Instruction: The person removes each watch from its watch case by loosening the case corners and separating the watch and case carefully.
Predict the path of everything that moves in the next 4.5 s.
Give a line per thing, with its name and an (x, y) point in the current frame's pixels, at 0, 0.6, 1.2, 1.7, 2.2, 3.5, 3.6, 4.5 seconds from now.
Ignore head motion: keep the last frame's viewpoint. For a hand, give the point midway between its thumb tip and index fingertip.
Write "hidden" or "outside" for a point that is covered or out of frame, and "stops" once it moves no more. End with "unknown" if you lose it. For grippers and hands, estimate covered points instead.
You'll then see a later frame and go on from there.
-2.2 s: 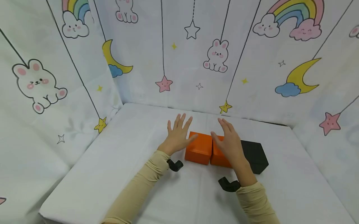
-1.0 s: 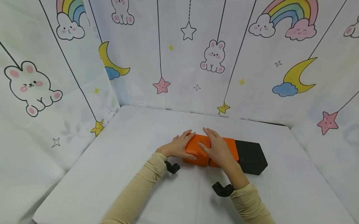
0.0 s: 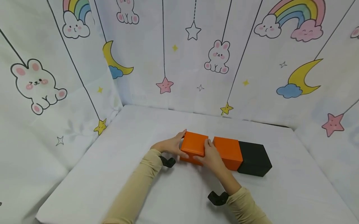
left hand: (189, 143) (188, 141) (188, 140) (188, 139) (189, 138) (189, 135) (189, 134) (190, 130)

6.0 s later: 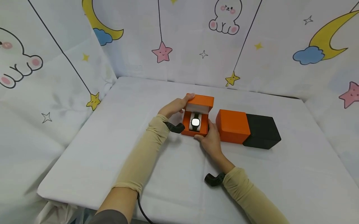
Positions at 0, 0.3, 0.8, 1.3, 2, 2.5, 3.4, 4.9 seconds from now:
left hand: (193, 100) (193, 99) (192, 98) (192, 97) (191, 96) (191, 95) (190, 95) (187, 92)

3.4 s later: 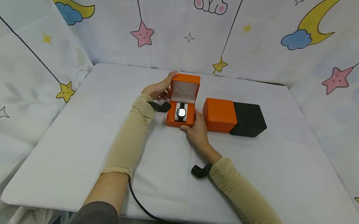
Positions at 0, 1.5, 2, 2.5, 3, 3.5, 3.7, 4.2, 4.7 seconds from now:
left hand: (175, 84) (171, 81) (183, 99) (181, 108) (178, 113) stops

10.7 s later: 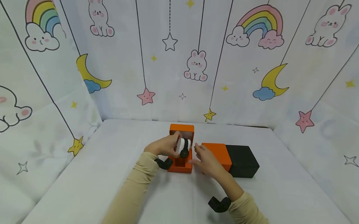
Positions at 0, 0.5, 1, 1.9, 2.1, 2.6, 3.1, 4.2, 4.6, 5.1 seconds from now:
black watch on white cushion: (183, 147) (186, 147) (188, 147) (195, 148) (195, 148) (196, 149) (198, 149) stops
left hand: (182, 147) (184, 147) (188, 147) (193, 146) (194, 146) (195, 146) (196, 146) stops
right hand: (193, 153) (196, 147) (197, 143) (201, 143) (201, 143) (203, 143) stops

